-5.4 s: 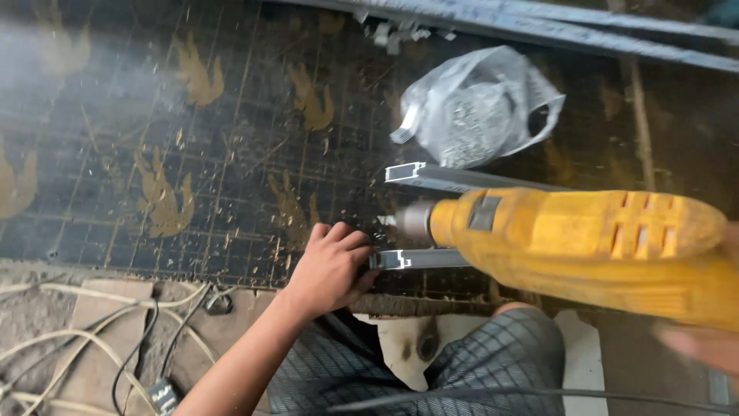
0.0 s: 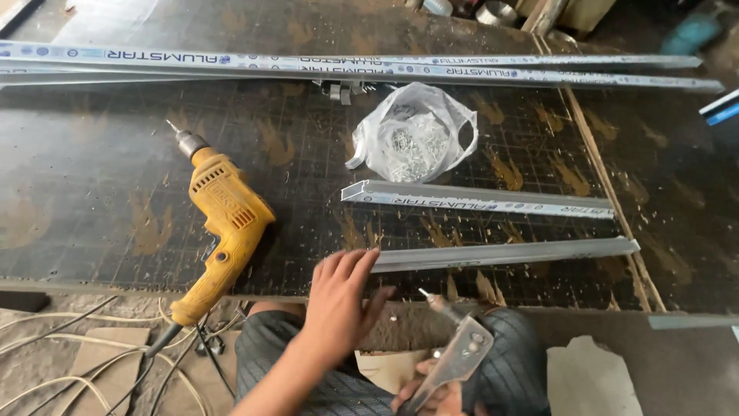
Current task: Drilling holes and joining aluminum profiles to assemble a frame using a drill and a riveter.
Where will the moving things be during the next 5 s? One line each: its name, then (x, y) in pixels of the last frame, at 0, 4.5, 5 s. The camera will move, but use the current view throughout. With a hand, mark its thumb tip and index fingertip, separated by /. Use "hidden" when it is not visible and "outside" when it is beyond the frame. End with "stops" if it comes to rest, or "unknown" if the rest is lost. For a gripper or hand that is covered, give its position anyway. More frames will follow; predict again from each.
black hand riveter: (457, 361) hidden (672, 406)
short mitered aluminum profile: (502, 253) (528, 296) (572, 335)
left hand: (390, 287)/(377, 250) (423, 337)/(416, 348) (526, 404)/(541, 354)

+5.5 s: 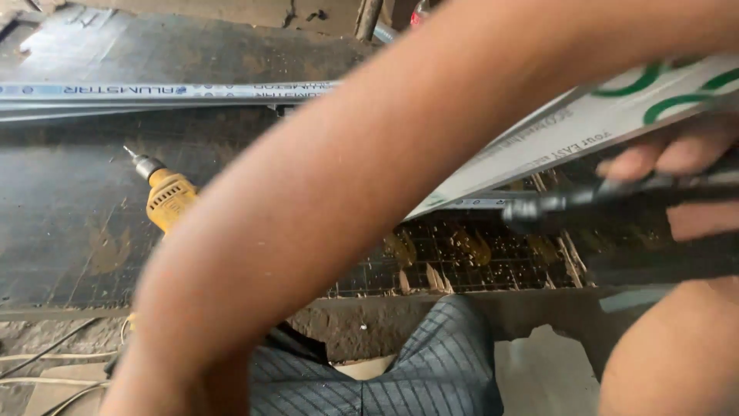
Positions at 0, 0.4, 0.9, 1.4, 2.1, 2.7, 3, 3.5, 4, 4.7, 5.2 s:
black hand riveter: (624, 199) (501, 223) (375, 253) (366, 269) (376, 255) (362, 254) (355, 257) (361, 248) (360, 252) stops
short mitered aluminum profile: (566, 133) (333, 278) (280, 331) (270, 330) (280, 312) (279, 309) (275, 311) (275, 318) stops
left hand: (560, 183)/(573, 157) (530, 122)/(522, 99) (311, 221)/(325, 238) (299, 236)/(308, 254) (299, 237)/(314, 247) (298, 227)/(309, 242) (297, 229)/(303, 243) (293, 226)/(301, 242) (291, 229)/(299, 243) stops
right hand: (671, 217)/(690, 175) (484, 253)/(466, 232) (392, 284)/(381, 255) (352, 284)/(362, 280) (367, 292)/(387, 262) (355, 271)/(372, 238) (346, 268)/(363, 266) (367, 272)/(387, 277) (349, 272)/(367, 256) (364, 276)/(386, 265) (356, 273)/(365, 249)

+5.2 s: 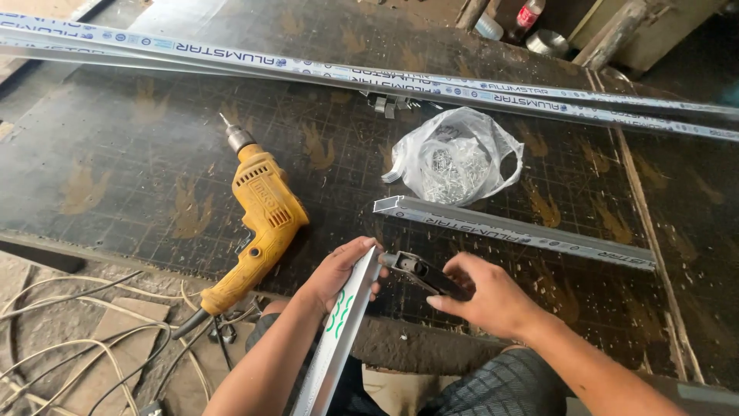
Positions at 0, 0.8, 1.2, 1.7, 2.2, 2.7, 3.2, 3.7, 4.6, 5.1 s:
black hand riveter: (433, 278) (441, 275) (532, 288) (590, 318) (599, 334) (599, 334) (599, 334) (634, 337) (685, 341) (685, 341)
short mitered aluminum profile: (338, 330) (341, 332) (338, 360) (224, 182) (548, 264) (545, 282) (518, 285) (480, 271) (475, 270) (476, 266)
left hand: (373, 242)/(381, 251) (379, 242)/(388, 256) (397, 278)/(390, 284) (383, 400)/(382, 397) (376, 363)/(445, 355) (391, 284)/(382, 263) (372, 283)/(370, 266) (369, 289)/(361, 269) (361, 286)/(358, 276) (361, 287)/(355, 277)
right hand: (434, 305)/(447, 279) (436, 307)/(460, 309) (533, 316)/(544, 312) (509, 316)/(511, 293) (498, 258)/(494, 261) (485, 279)/(470, 293) (619, 349)/(647, 351) unknown

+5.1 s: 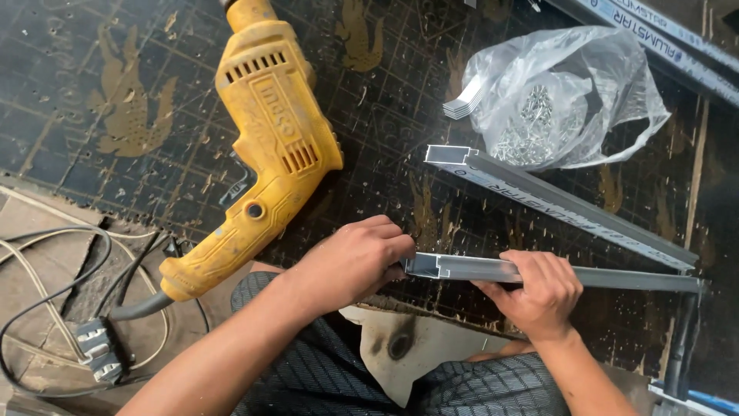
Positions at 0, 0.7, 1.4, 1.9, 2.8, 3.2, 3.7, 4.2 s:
yellow electric drill: (279, 136) (279, 136) (289, 134) (289, 165) outside (657, 292) (637, 364) (626, 345)
short mitered aluminum profile: (552, 275) (553, 274) (567, 281) (598, 317) (533, 291) (457, 264) (416, 263) (413, 261)
left hand: (400, 277)/(396, 264) (402, 277)/(396, 264) (326, 196)/(244, 92) (340, 139)/(235, 72) (349, 275)/(353, 253) (390, 285)/(390, 250) (399, 282)/(389, 259) (399, 281)/(387, 260)
right hand: (473, 282)/(504, 258) (474, 283)/(505, 257) (479, 285)/(507, 264) (511, 325)/(543, 277) (709, 356)/(630, 327) (508, 242)/(496, 220) outside/(724, 325) outside/(732, 307)

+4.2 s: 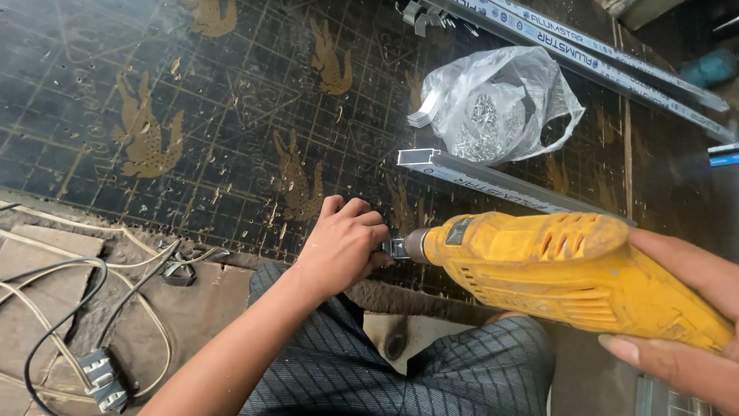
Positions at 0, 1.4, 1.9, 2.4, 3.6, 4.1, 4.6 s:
yellow electric drill: (560, 272) (554, 261) (551, 261) (551, 259) (524, 250) (520, 246) (522, 240)
right hand: (617, 350)/(621, 229) (626, 336)/(589, 216) (618, 327)/(582, 216) (620, 329)/(576, 215) (623, 309)/(547, 208) (627, 299)/(549, 199) (620, 293)/(553, 198)

